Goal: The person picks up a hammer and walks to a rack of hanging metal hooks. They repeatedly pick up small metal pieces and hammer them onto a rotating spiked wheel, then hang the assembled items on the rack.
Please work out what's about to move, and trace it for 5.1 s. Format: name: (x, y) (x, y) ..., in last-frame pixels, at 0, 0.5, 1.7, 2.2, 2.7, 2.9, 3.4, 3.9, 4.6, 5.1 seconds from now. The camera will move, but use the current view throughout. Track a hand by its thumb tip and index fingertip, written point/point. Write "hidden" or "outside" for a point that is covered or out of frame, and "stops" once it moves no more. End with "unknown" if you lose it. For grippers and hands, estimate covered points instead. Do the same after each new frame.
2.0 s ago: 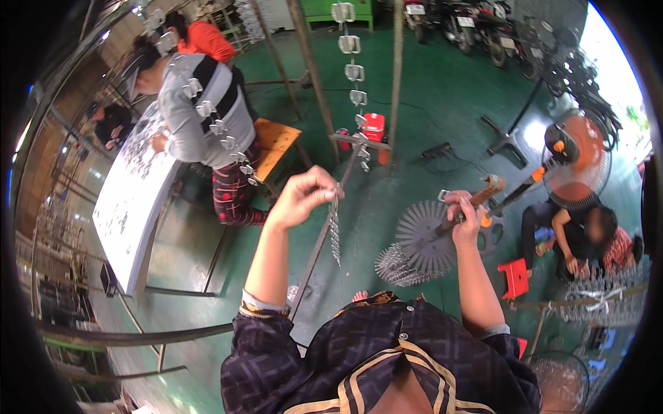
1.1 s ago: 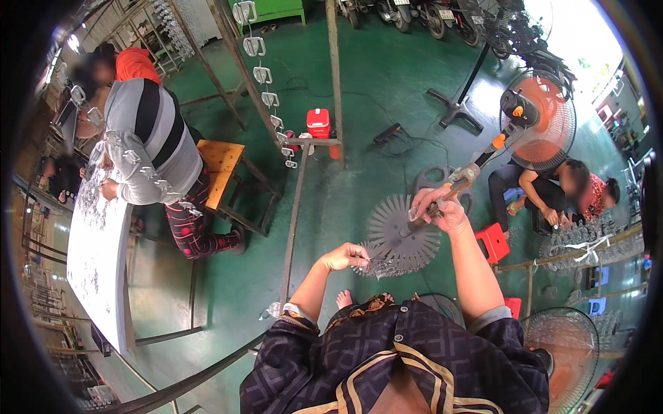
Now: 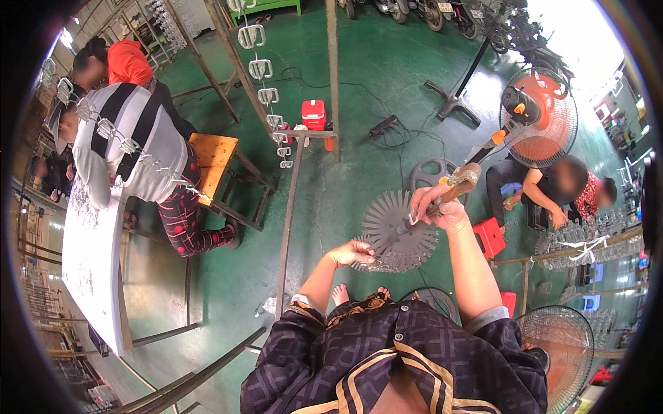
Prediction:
hooked metal hanger with spiked wheels: (401, 229) (399, 231) (410, 239) (409, 238) (407, 235) (404, 236) (390, 231) (384, 226) (377, 233) (374, 234)
wire string of metal buckles: (129, 146) (129, 146) (90, 152) (121, 133) (290, 210) (319, 234) (331, 260) (320, 265) (326, 271) (355, 269)
single small metal buckle: (413, 218) (412, 219) (415, 219) (412, 218) (414, 217) (414, 214) (422, 205) (420, 189) (410, 203) (399, 217)
left hand: (372, 260)/(372, 258) (341, 255)/(341, 249) unknown
right hand: (446, 211)/(422, 215) (442, 213)/(420, 215) (443, 215)/(421, 216) (441, 213)/(420, 214) (447, 210)/(421, 214) (449, 208)/(423, 212) (459, 197)/(432, 205) (453, 173)/(429, 186) (440, 190)/(418, 201) (433, 207)/(408, 213)

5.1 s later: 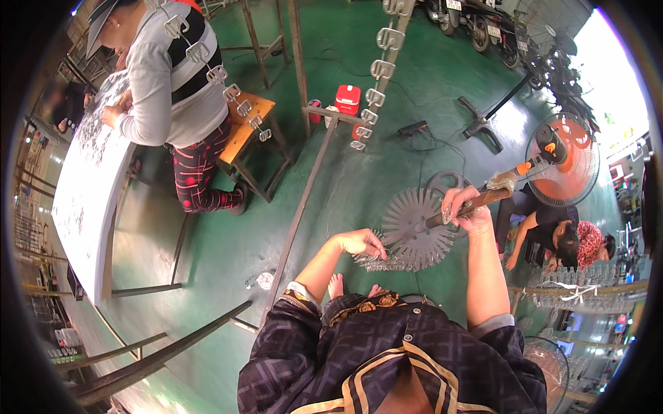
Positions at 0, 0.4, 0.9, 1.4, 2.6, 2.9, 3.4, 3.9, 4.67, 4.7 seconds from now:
hooked metal hanger with spiked wheels: (420, 227) (426, 226) (428, 226) (434, 237) (443, 238) stops
wire string of metal buckles: (215, 76) (215, 76) (215, 76) (215, 76) (194, 65) (261, 121) (330, 215) (359, 255) stops
single small metal buckle: (446, 216) (447, 219) (442, 219) (442, 221) (447, 201) (444, 198) (443, 204) (443, 208) (447, 215) (448, 215)
left hand: (378, 255)/(385, 257) (382, 254)/(389, 252) (366, 252)/(370, 241) unknown
right hand: (482, 214)/(454, 214) (482, 218)/(454, 217) (476, 221)/(450, 218) (473, 222)/(450, 217) (467, 209)/(454, 205) (454, 211)/(450, 205) (459, 213)/(449, 209) (463, 225)/(448, 213) (470, 235)/(453, 220) (471, 235)/(452, 220)

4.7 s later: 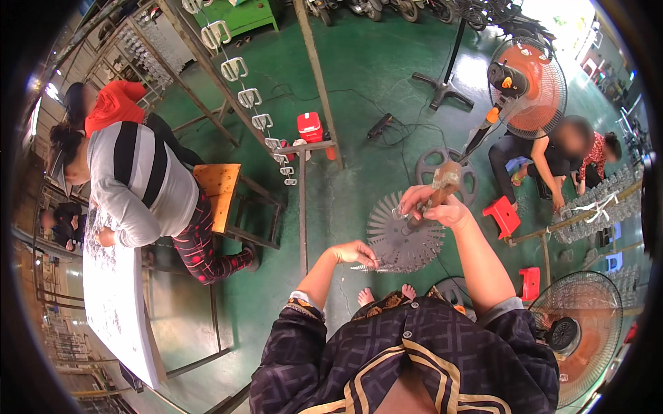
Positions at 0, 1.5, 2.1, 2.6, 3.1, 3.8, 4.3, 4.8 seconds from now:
hooked metal hanger with spiked wheels: (406, 230) (406, 229) (421, 187) (438, 79) (412, 18) outside outside outside
single small metal buckle: (401, 209) (416, 180) (435, 126) (431, 25) outside outside outside outside
left hand: (372, 266)/(376, 266) (418, 230)/(416, 211) (432, 189)/(429, 165) (347, 222)/(343, 215) (346, 252)/(342, 254) (357, 169)/(355, 175) (343, 125)/(342, 131) (324, 103)/(324, 109)
right hand: (431, 219)/(410, 212) (413, 203)/(419, 192) (443, 137)/(441, 133) (438, 29)/(435, 27) outside outside outside outside

